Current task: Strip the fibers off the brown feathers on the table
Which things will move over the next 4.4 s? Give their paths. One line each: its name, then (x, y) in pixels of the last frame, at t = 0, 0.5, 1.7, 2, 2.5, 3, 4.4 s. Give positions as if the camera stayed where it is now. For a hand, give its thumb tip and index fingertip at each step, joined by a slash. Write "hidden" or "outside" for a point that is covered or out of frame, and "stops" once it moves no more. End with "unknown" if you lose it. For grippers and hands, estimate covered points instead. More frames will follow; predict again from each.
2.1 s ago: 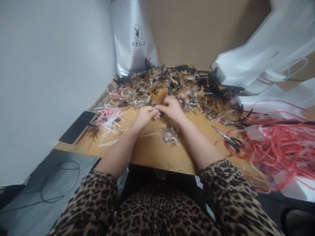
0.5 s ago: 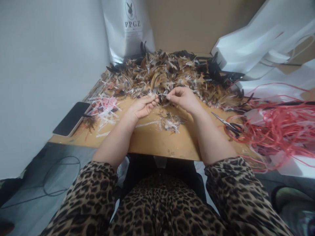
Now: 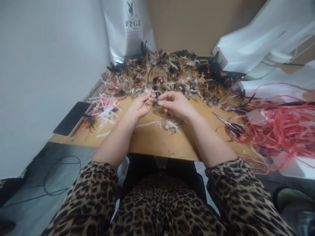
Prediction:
bunch of brown feathers: (149, 83) (148, 81) (156, 82) (158, 82) (162, 86) (162, 86) (159, 84)
small brown feather: (157, 99) (168, 87) hidden hidden hidden hidden hidden
left hand: (152, 93)/(153, 92) (152, 92)/(153, 91) (160, 94)/(158, 97) (161, 95)/(159, 99) (164, 98)/(162, 102) (163, 99)/(162, 103) (159, 97)/(160, 97)
right hand: (157, 104)/(159, 101) (172, 86)/(174, 88) (160, 93)/(162, 98) (159, 95)/(163, 99) (161, 97)/(165, 98) (161, 96)/(164, 98) (167, 97)/(169, 98)

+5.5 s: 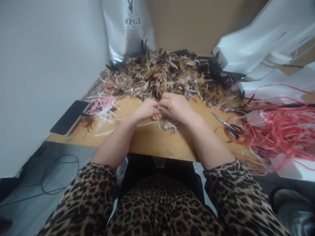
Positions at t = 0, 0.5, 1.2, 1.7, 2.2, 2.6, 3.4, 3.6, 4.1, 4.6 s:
bunch of brown feathers: (161, 107) (175, 95) (165, 91) (178, 107) (165, 91) (165, 105) (167, 88) (167, 88) (170, 87) (169, 86)
left hand: (164, 113)/(162, 115) (169, 109)/(166, 111) (160, 102)/(160, 105) (168, 111)/(167, 114) (162, 102)/(161, 104) (166, 116)/(163, 119) (165, 104)/(160, 105) (164, 104)/(161, 105) (164, 105)/(162, 107) (166, 105)/(165, 107)
right hand: (159, 106)/(161, 110) (165, 103)/(167, 102) (160, 103)/(160, 107) (167, 105)/(168, 105) (162, 102)/(162, 104) (163, 109)/(165, 110) (162, 99)/(166, 100) (161, 99)/(165, 100) (165, 97)/(171, 97) (166, 95)/(170, 97)

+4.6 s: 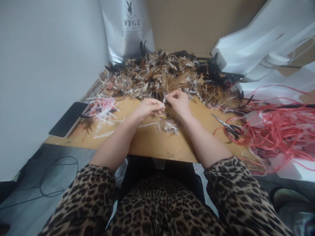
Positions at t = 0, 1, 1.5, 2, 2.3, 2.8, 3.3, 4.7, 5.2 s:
bunch of brown feathers: (169, 87) (168, 88) (163, 90) (162, 91) (160, 91) (159, 92) (158, 92) (159, 97) (159, 100)
left hand: (165, 106)/(164, 108) (162, 99)/(162, 100) (162, 103)/(162, 101) (164, 106)/(161, 106) (165, 106)/(162, 105) (165, 107)/(162, 106) (165, 106)/(161, 105) (160, 108)/(161, 105) (159, 109)/(162, 107)
right hand: (166, 96)/(169, 98) (160, 100)/(166, 101) (160, 101)/(165, 103) (160, 98)/(164, 103) (162, 103)/(161, 102) (164, 105)/(161, 104) (164, 105)/(162, 106) (163, 107)/(161, 109) (162, 110)/(160, 111)

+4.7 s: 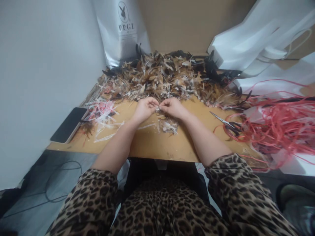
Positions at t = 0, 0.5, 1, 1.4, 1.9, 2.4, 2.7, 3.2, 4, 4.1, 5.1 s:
bunch of brown feathers: (156, 98) (157, 101) (157, 102) (159, 103) (159, 102) (158, 94) (159, 92) stops
left hand: (158, 109)/(158, 106) (157, 110)/(160, 108) (157, 111)/(158, 110) (158, 112)/(157, 112) (158, 113)/(157, 114) (163, 112)/(158, 110) (162, 105)/(158, 102) (158, 102)/(158, 104) (160, 102)/(157, 104) (160, 102)/(156, 103) (162, 104)/(157, 104)
right hand: (160, 108)/(159, 110) (160, 110)/(158, 112) (162, 111)/(159, 111) (165, 109)/(163, 109) (165, 108)/(163, 108) (162, 101)/(162, 101) (164, 100)/(162, 101) (164, 97)/(163, 96) (160, 100)/(161, 100) stops

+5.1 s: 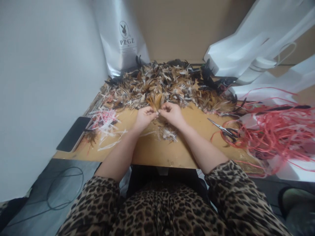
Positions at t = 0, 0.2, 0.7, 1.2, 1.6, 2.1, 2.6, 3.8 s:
left hand: (161, 114)/(157, 113) (160, 112)/(157, 113) (159, 111)/(157, 112) (158, 109)/(156, 110) (158, 109)/(154, 111) (159, 111)/(157, 112) (153, 107)/(151, 109) (156, 110)/(153, 112)
right hand: (159, 111)/(162, 112) (159, 110)/(162, 110) (158, 109)/(161, 109) (158, 109)/(162, 110) (157, 110)/(158, 110) (158, 108)/(160, 111) (154, 112)/(155, 112) (157, 109)/(158, 108)

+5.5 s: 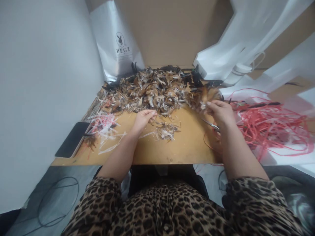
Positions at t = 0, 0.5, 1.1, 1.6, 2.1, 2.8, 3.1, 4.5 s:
bunch of brown feathers: (206, 97) (212, 106) hidden hidden hidden hidden hidden hidden
brown feather with white quill: hidden hidden (218, 94) (166, 113) (159, 113) (156, 114) (148, 105) (151, 102)
left hand: (156, 113)/(156, 113) (156, 114)/(156, 114) (153, 112)/(154, 111) (150, 110)/(151, 109) (154, 113)/(155, 111) (157, 117)/(156, 117) (151, 110)/(149, 110) (152, 112)/(152, 111)
right hand: (206, 102)/(209, 106) (212, 111)/(214, 114) (220, 101)/(220, 99) (168, 113)/(167, 113) (165, 113)/(163, 114) (160, 110)/(159, 111) (165, 99)/(164, 99) (152, 109)/(153, 109)

